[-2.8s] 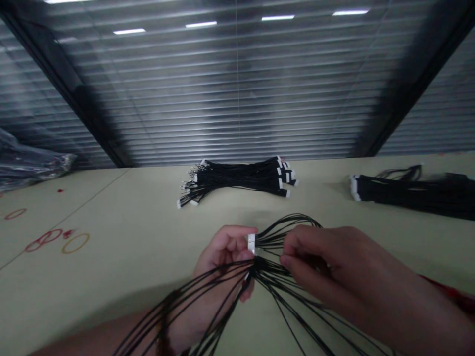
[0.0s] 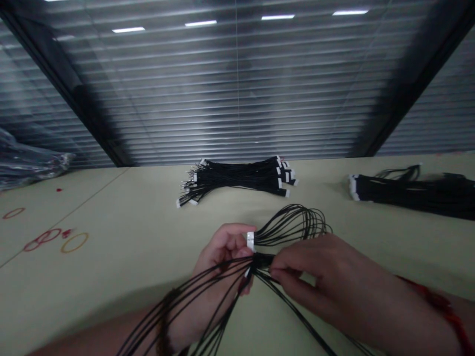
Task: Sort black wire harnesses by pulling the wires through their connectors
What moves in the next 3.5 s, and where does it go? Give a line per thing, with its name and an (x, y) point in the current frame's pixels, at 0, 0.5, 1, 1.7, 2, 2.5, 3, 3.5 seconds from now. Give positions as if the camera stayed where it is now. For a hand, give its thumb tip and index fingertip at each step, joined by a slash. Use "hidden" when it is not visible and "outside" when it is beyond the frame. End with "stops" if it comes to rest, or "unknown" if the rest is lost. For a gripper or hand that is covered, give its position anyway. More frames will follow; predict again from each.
black wire harness with white connectors: (256, 259) (255, 253) (254, 256) (258, 267) (259, 268) (261, 270) (261, 271) (257, 267)
left hand: (254, 242)/(255, 232) (258, 239)/(252, 228) (257, 242)/(252, 230) (255, 250)/(258, 237) (255, 254)/(260, 239) (254, 259)/(262, 246) (254, 259)/(263, 242) (252, 250)/(257, 238)

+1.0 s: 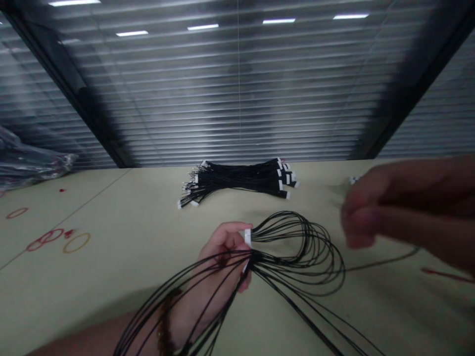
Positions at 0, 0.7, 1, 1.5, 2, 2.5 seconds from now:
black wire harness with white connectors: (254, 256) (257, 267) (258, 268) (260, 270) (260, 271) (257, 267)
left hand: (256, 243)/(252, 231) (255, 250)/(257, 237) (254, 254)/(259, 239) (253, 259)/(261, 247) (253, 259)/(262, 243) (251, 250)/(257, 239)

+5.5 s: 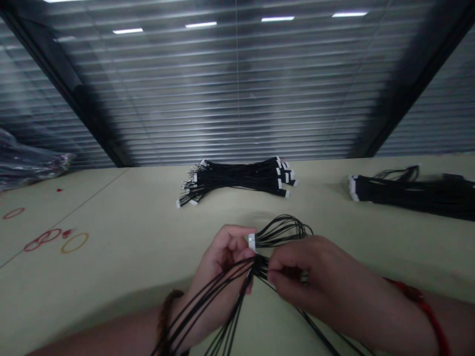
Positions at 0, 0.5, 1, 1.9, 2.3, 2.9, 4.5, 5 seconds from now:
black wire harness with white connectors: (258, 262) (258, 258) (256, 259) (256, 264) (258, 266) (262, 273) (252, 255) (251, 252)
left hand: (254, 245)/(255, 239) (256, 243)/(252, 233) (250, 244)/(251, 233) (253, 251)/(255, 240) (249, 254)/(256, 240) (255, 263)/(263, 249) unknown
right hand: (278, 274)/(287, 295) (372, 171)/(346, 206) unknown

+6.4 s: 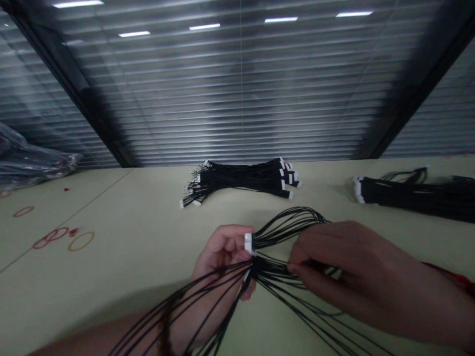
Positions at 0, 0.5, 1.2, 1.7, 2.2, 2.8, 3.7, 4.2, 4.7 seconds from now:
black wire harness with white connectors: (256, 264) (259, 271) (254, 259) (254, 257) (254, 259) (257, 265) (257, 268) (270, 286) (239, 237)
left hand: (253, 246)/(253, 233) (254, 257)/(259, 243) (249, 243)/(251, 236) (253, 240)/(250, 230) (249, 243)/(250, 232) (245, 250)/(252, 237) (248, 254)/(254, 238) (267, 273)/(275, 262) (238, 228)/(230, 216)
right hand: (296, 259)/(304, 278) (279, 259)/(274, 273) (279, 272)/(287, 285) (357, 248)/(385, 322) (355, 199)/(341, 237) (306, 263)/(317, 286) (305, 266)/(321, 294) (283, 270)/(280, 287) (324, 290)/(325, 315)

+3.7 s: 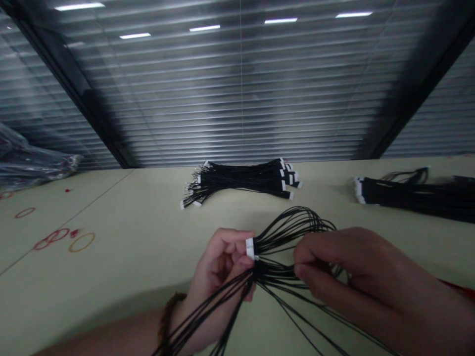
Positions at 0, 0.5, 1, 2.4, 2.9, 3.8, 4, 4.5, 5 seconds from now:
black wire harness with white connectors: (258, 269) (271, 287) (240, 238) (258, 260) (257, 265) (259, 272) (259, 272) (261, 275) (264, 278)
left hand: (249, 255)/(255, 240) (268, 275)/(276, 263) (239, 229)/(231, 217) (253, 244)/(253, 232) (251, 250)/(253, 236) (250, 257)/(255, 241) (251, 259)/(255, 242) (251, 260)/(259, 245) (254, 264)/(260, 245)
right hand: (307, 268)/(323, 296) (284, 271)/(281, 288) (325, 292)/(327, 317) unknown

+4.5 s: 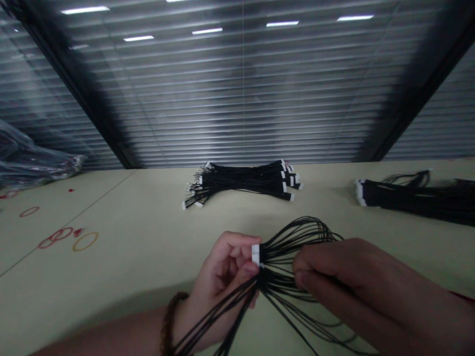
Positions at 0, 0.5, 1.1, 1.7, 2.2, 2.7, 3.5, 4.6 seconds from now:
black wire harness with white connectors: (263, 276) (266, 278) (267, 280) (260, 260) (261, 259) (260, 265) (257, 266) (266, 275)
left hand: (253, 261)/(261, 246) (256, 265)/(262, 247) (261, 268)/(269, 253) (250, 245)/(255, 230) (258, 246)/(255, 239) (251, 252)/(256, 240) (247, 253)/(254, 241) (259, 264)/(267, 248)
right hand: (302, 271)/(315, 302) (296, 268)/(288, 282) (294, 281)/(282, 285) (289, 292)/(287, 311) (347, 223)/(359, 247) (325, 249)/(338, 272) (302, 262)/(311, 285) (293, 268)/(295, 287)

